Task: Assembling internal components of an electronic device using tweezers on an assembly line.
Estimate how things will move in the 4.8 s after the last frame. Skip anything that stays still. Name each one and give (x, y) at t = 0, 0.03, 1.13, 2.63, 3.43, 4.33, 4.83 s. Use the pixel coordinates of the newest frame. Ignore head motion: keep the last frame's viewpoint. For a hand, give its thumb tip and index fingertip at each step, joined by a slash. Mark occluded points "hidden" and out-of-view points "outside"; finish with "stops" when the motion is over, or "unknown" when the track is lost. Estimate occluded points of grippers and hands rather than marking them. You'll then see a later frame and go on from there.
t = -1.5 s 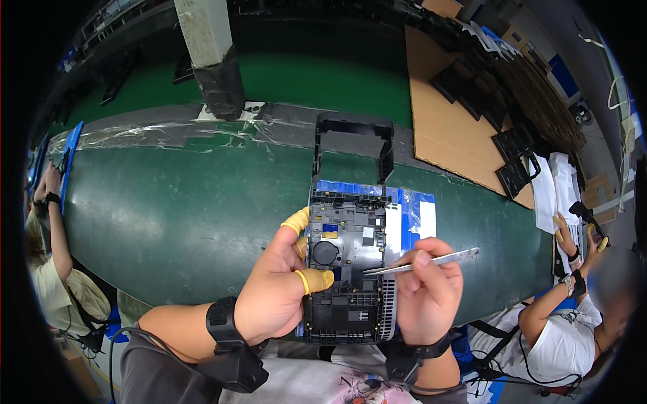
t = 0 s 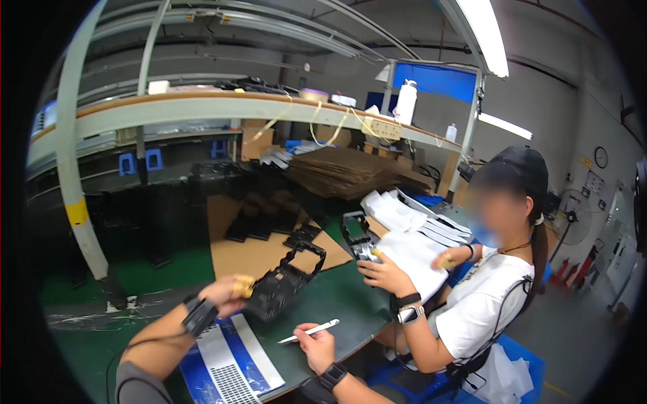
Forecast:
metal tweezers: (309, 331) (310, 332) (319, 325) (309, 328) (241, 307) (237, 307) (213, 344)
black plastic device housing: (283, 284) (275, 289) (153, 322) (145, 334) (165, 315) (161, 324) (139, 317)
left hand: (247, 286)/(256, 281) (237, 294)/(249, 289) (167, 315)/(182, 312) (141, 326)/(152, 324) (155, 328)/(164, 323) (155, 339)/(167, 338) (168, 342)/(175, 334)
right hand: (294, 332)/(296, 328) (296, 332)/(298, 328) (310, 324)/(312, 321) (300, 327)/(301, 324) (231, 308)/(232, 304) (230, 308)/(231, 304) (211, 346)/(209, 340)

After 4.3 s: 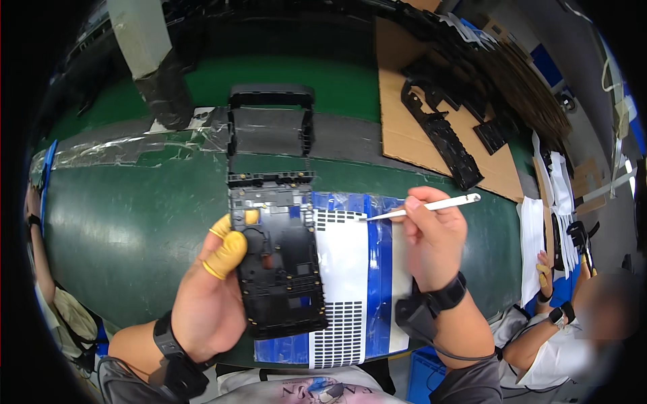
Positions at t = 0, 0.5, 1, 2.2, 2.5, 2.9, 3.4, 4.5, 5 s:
metal tweezers: (425, 207) (379, 285) (378, 286) (411, 210) (408, 210) (413, 253) (384, 275) (427, 240) (465, 202)
black plastic device housing: (276, 220) (271, 229) hidden (249, 213) (256, 213) (262, 223) (293, 235) (301, 231) hidden
left hand: (233, 229)/(258, 213) (271, 251)/(282, 214) unknown
right hand: (412, 202)/(413, 192) (372, 290)/(369, 269) (368, 289)/(366, 266) (396, 202)/(397, 196) (391, 203)/(391, 196) (403, 252)/(400, 232) (373, 275)/(368, 266) (432, 230)/(426, 228) (471, 193)/(463, 190)

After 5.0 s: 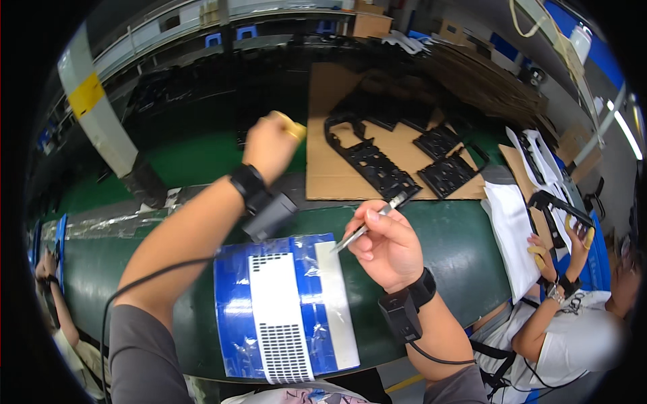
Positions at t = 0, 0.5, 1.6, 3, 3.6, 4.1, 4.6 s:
metal tweezers: (369, 223) (385, 214) (335, 240) (284, 306) (280, 306) (280, 301) (314, 240)
black plastic device housing: (370, 162) (296, 161) (194, 272) (208, 269) (216, 268) (222, 267) (196, 263)
left hand: (300, 126)/(290, 124) (280, 139)/(281, 142) (173, 267)/(197, 251) (197, 276)/(218, 250) unknown
right hand: (373, 213)/(364, 212) (402, 207)/(392, 198) (318, 238)/(324, 230) (272, 305)/(277, 292) (270, 306)/(274, 291) (272, 301)/(277, 281) (299, 238)/(303, 228)

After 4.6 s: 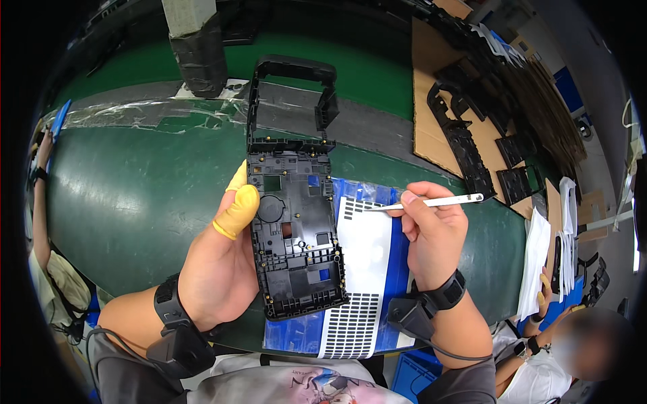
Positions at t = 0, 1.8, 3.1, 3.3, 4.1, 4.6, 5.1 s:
metal tweezers: (424, 203) (393, 262) (447, 216) (460, 212) (433, 224) (415, 214) (415, 219)
black plastic device housing: (293, 194) (347, 215) (326, 70) (320, 51) stops
black plastic device housing: (462, 143) (462, 143) (462, 143) (462, 143) (316, 159) (293, 175) (302, 180)
left hand: (246, 175)/(279, 160) (295, 229)/(311, 186) (346, 42)/(334, 33) (423, 98)/(405, 87) (276, 135)/(292, 115) (264, 161)/(274, 142) (282, 182)/(289, 146)
right hand: (408, 195)/(412, 185) (384, 261)/(386, 237) (437, 209)/(436, 200) (459, 206)/(455, 200) (416, 215)/(418, 203) (395, 207)/(399, 197) (408, 210)/(411, 197)

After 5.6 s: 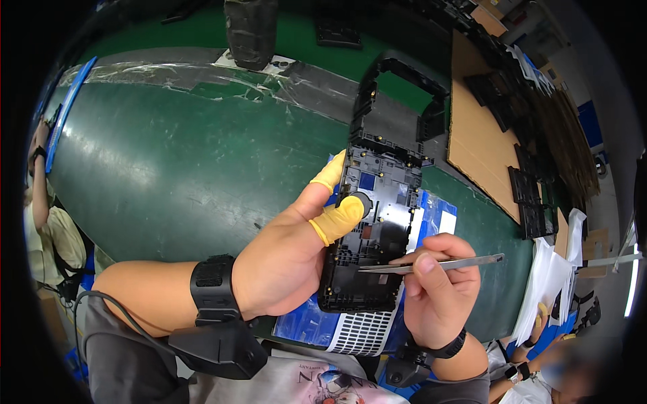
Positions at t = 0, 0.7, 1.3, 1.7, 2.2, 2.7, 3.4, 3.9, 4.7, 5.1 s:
metal tweezers: (433, 267) (433, 263) (445, 211) (443, 211) (441, 251) (437, 251) (495, 238) (509, 219) (465, 221) (454, 211)
black plastic device housing: (365, 176) (377, 194) (320, 139) (346, 157) (389, 207) (391, 205) (383, 201) hidden hidden (364, 26)
black plastic device housing: hidden hidden hidden hidden (495, 164) (495, 164) (495, 164) (495, 164) (394, 157) (366, 176)
right hand: (421, 263)/(429, 238) (417, 260)/(424, 234) (429, 200)/(434, 189) (436, 200)/(440, 187) (436, 247)/(439, 223) (429, 245)/(433, 223) (497, 230)/(496, 214) (516, 212)/(516, 206) (451, 209)/(453, 199) (439, 199)/(443, 190)

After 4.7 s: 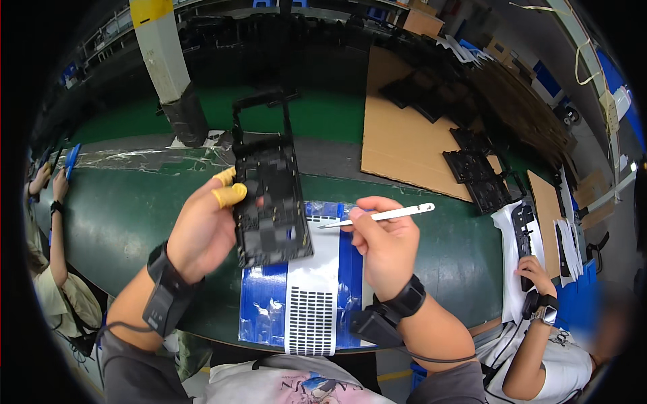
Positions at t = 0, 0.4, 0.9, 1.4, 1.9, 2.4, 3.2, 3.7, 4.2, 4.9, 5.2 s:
metal tweezers: (376, 217) (370, 212) (356, 240) (340, 258) (340, 257) (371, 211) (352, 235) (341, 249) (341, 250) (345, 247) (374, 230)
black plastic device housing: (269, 187) (256, 204) (255, 206) (259, 211) (257, 211) (206, 179) (232, 209) (241, 218) (248, 220) (256, 223) (287, 138)
left hand: (240, 184)/(257, 167) (238, 212)/(242, 183) (254, 215)/(255, 187) (268, 229)/(267, 193) (273, 235)/(266, 193) (230, 215)/(218, 162) (246, 213)/(257, 193) (258, 226)/(275, 204) unknown
right hand: (355, 212)/(359, 202) (352, 207)/(356, 198) (345, 236)/(349, 219) (328, 256)/(332, 235) (326, 257)/(331, 235) (357, 204)/(362, 193) (342, 228)/(345, 213) (331, 243)/(338, 227) (331, 245)/(336, 226) (340, 241)/(341, 225) (377, 218)/(368, 213)

